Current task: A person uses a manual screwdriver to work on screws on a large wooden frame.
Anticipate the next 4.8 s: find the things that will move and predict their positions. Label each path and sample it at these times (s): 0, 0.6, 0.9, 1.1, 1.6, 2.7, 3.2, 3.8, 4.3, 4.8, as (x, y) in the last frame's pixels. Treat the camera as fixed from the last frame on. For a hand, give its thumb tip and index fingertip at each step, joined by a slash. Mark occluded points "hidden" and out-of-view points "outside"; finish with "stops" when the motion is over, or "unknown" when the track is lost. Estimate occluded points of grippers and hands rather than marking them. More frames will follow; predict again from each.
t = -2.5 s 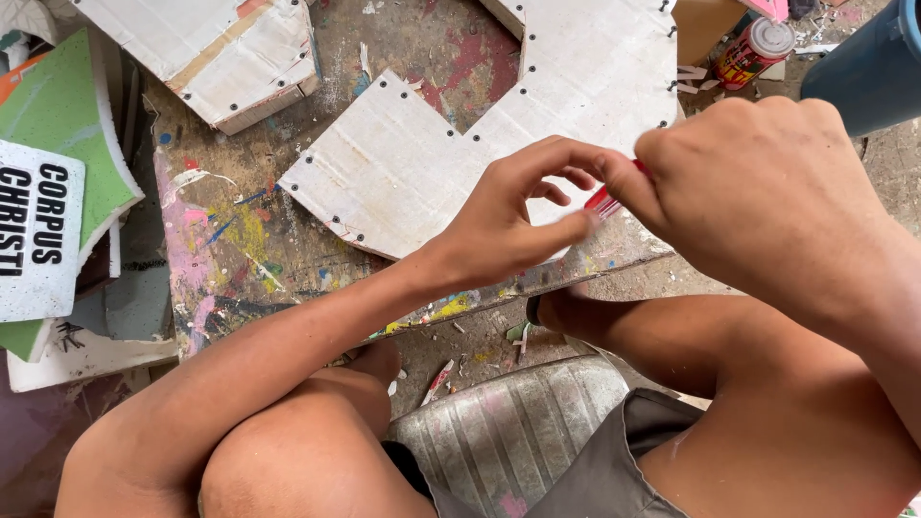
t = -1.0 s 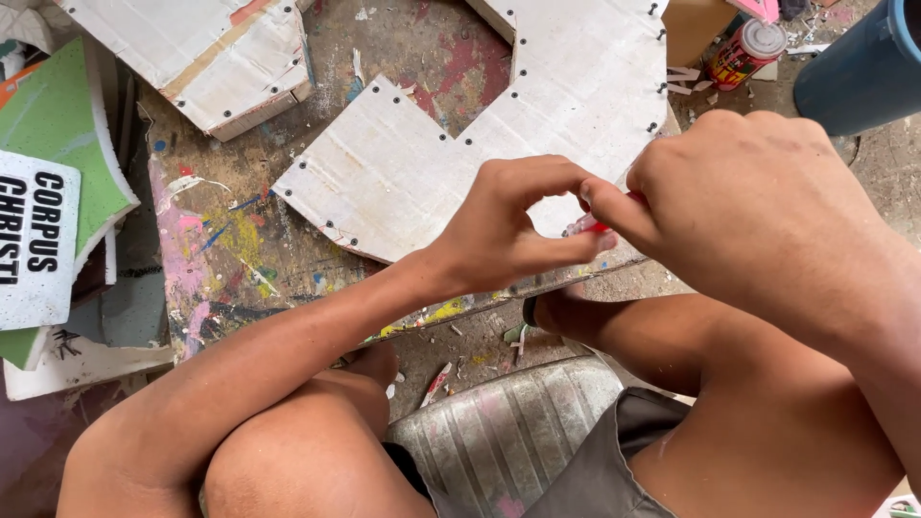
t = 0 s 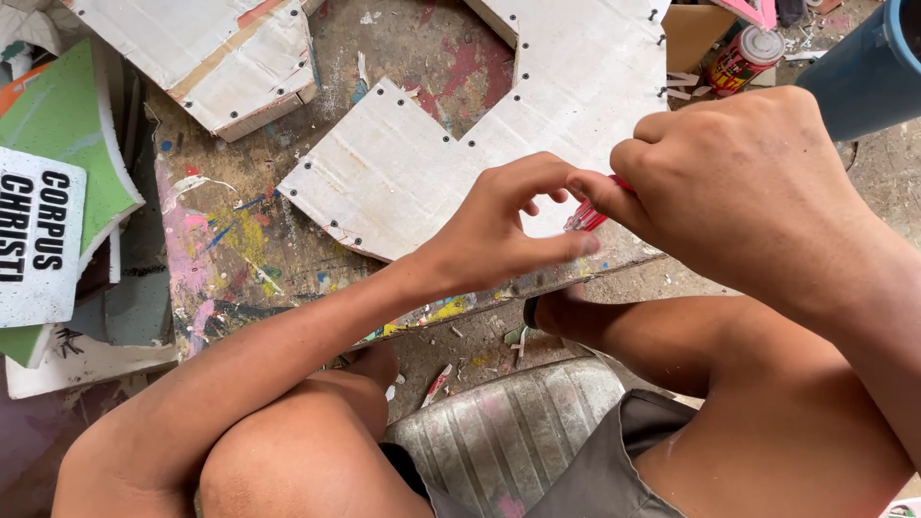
left hand: (592, 244)/(603, 201) (588, 237)/(613, 198) (581, 228)/(603, 200) (570, 219)/(597, 202) (572, 216)/(609, 199) (582, 221)/(598, 203) (572, 199)/(601, 194) (579, 205)/(596, 193) (602, 230)/(594, 203) (578, 214)/(602, 202)
right hand: (581, 170)/(671, 192) (578, 193)/(672, 215) (603, 213)/(653, 192) (622, 199)/(621, 188) (586, 188)/(657, 183) (622, 224)/(605, 193) (607, 194)/(611, 171) (584, 184)/(655, 199) (572, 183)/(642, 221) (618, 201)/(588, 172)

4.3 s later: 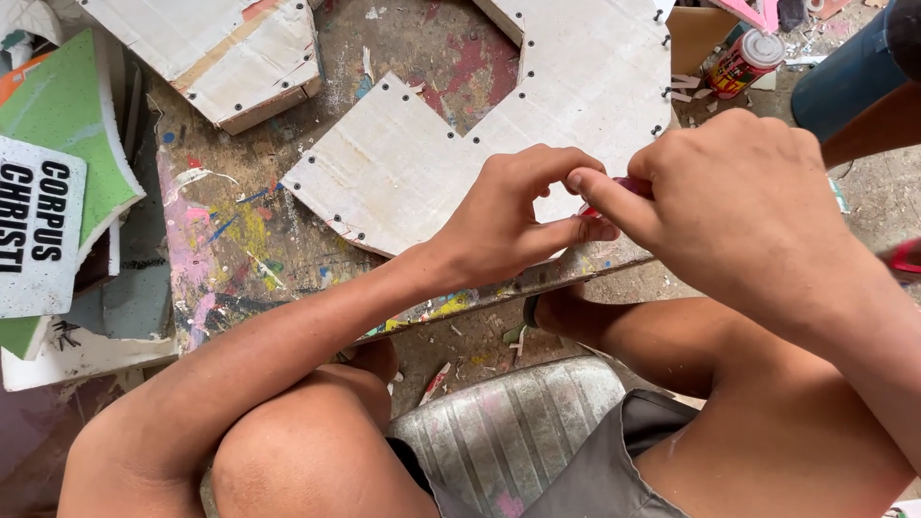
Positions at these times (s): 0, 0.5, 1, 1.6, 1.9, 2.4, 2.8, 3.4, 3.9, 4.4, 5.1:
red-handled screwdriver: (596, 209) (590, 201) (588, 208) (588, 207) (591, 201) (588, 204) (587, 206) (580, 203) (582, 190) (595, 208) (597, 207)
left hand: (610, 227)/(603, 200) (586, 211)/(611, 200) (558, 204)/(606, 193) (602, 224)/(592, 209) (596, 220)/(615, 195) (582, 202)/(615, 200) (592, 240)/(599, 189) (592, 201)/(568, 203) (602, 210)/(577, 198) (607, 231)/(586, 214) (594, 232)/(614, 203)
right hand: (580, 180)/(650, 220) (627, 199)/(598, 169) (597, 186)/(663, 176) (584, 175)/(663, 223) (620, 209)/(593, 170) (603, 184)/(631, 171) (585, 184)/(652, 189) (579, 173)/(659, 197) (629, 200)/(632, 171) (642, 187)/(640, 190) (628, 198)/(628, 193)

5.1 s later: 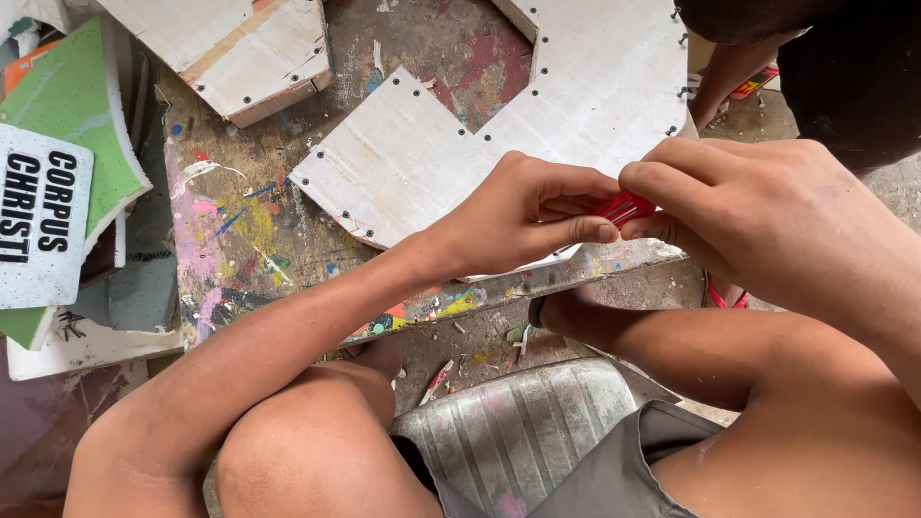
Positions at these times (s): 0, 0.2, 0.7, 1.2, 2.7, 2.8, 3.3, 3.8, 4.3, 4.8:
red-handled screwdriver: (617, 211) (613, 211) (609, 221) (603, 220) (569, 236) (561, 239) (570, 224) (576, 217) (587, 215) (584, 212)
left hand: (614, 238)/(635, 208) (615, 229)/(625, 220) (603, 224)/(641, 202) (593, 223)/(633, 205) (521, 270)/(548, 233) (507, 270)/(522, 232) (487, 278)/(505, 251) (485, 251)/(503, 245) (472, 237)/(494, 249) (487, 247)/(495, 251)
right hand: (649, 203)/(650, 198) (639, 214)/(642, 193) (672, 214)/(605, 182) (625, 208)/(614, 187) (572, 242)/(557, 283) (567, 247)/(536, 274) (579, 205)/(618, 218) (569, 175)/(597, 230) (607, 169)/(637, 217) (595, 161)/(619, 223)

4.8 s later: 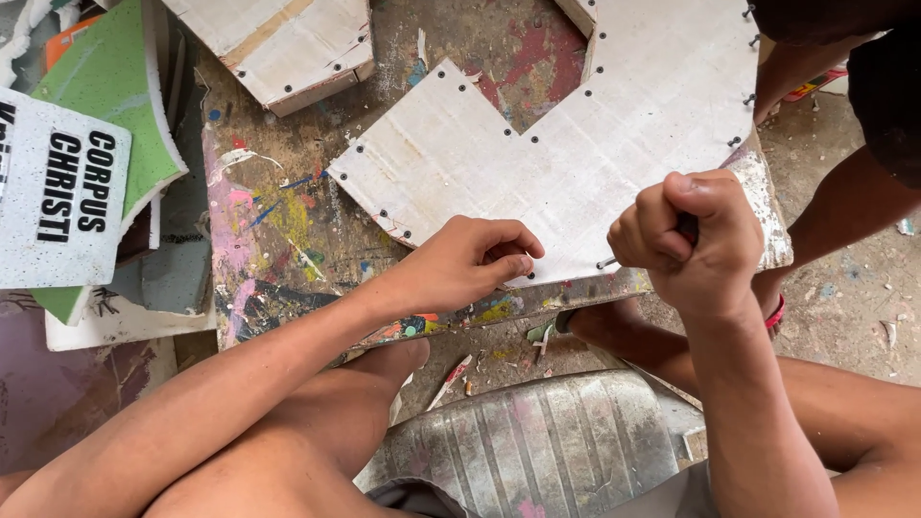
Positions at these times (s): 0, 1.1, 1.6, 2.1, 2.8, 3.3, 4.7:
red-handled screwdriver: (651, 242) (658, 258) (651, 245) (658, 249) (631, 221) (635, 223) (730, 264)
left hand: (531, 263)/(539, 266) (516, 261)/(536, 271) (523, 265)/(539, 272) (525, 263)/(537, 265) (514, 261)/(527, 262) (508, 254)/(528, 256) (515, 252)/(531, 250)
right hand: (671, 189)/(689, 256) (679, 251)/(634, 275) (667, 188)/(683, 245) (715, 195)/(659, 250) (638, 239)/(532, 219) (637, 179)/(674, 218) (788, 201)/(739, 278)

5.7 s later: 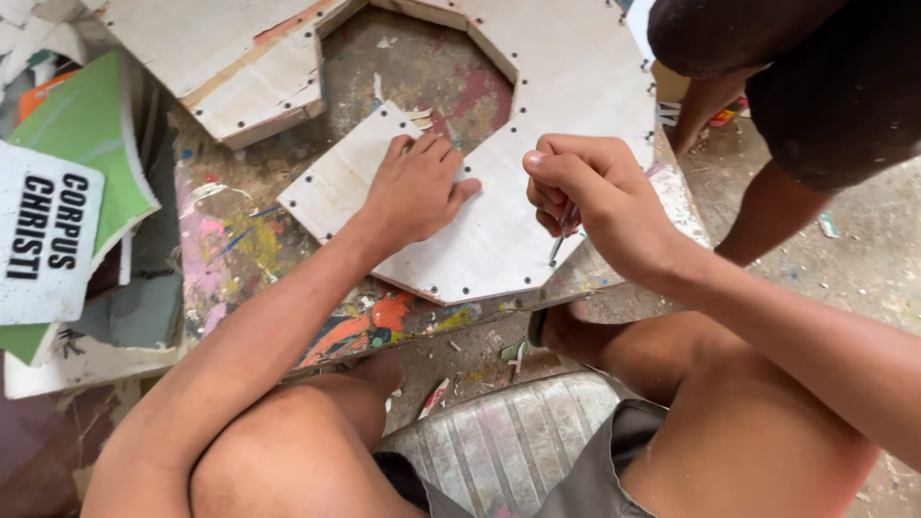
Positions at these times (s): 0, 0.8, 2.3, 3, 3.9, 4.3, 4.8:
red-handled screwdriver: (567, 220) (701, 202) (565, 197) (508, 171) (412, 254) (410, 260) (404, 278)
large white wooden frame: (527, 151) (534, 140) (467, 214) (445, 184) (436, 189) stops
left hand: (476, 177)/(456, 166) (480, 156)/(450, 155) (450, 371)/(458, 268) (427, 336)/(430, 239) stops
right hand: (528, 158)/(558, 203) (639, 114)/(653, 155) (521, 218)/(539, 225) (487, 178)/(487, 174) (397, 242)/(399, 235) (395, 255)/(396, 242) (413, 278)/(367, 249)

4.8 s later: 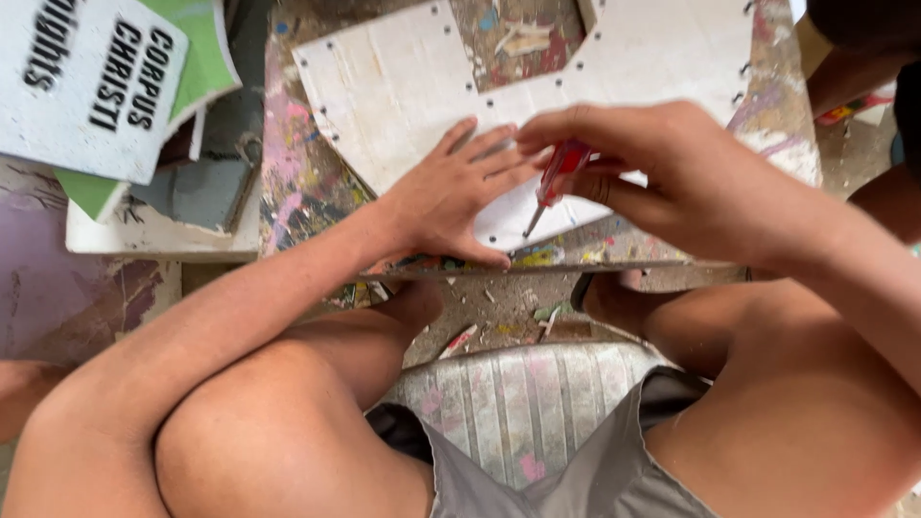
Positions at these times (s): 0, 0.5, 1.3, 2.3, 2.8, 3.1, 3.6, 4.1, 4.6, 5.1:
red-handled screwdriver: (555, 180) (565, 185) (569, 188) (559, 187) (544, 201) (546, 199) (549, 197) (558, 193) (564, 198) (563, 202)
left hand: (510, 269)/(541, 164) (506, 268)/(540, 164) (524, 249)/(537, 206) (529, 235)/(521, 229) stops
right hand: (565, 183)/(523, 139) (566, 202)/(552, 163) (545, 165)/(640, 189) (573, 187)/(591, 162) (582, 188)/(560, 170) (572, 188)/(541, 165) (608, 156)/(546, 168) (594, 172)/(578, 149) (544, 185)/(634, 190) (588, 179)/(570, 178)

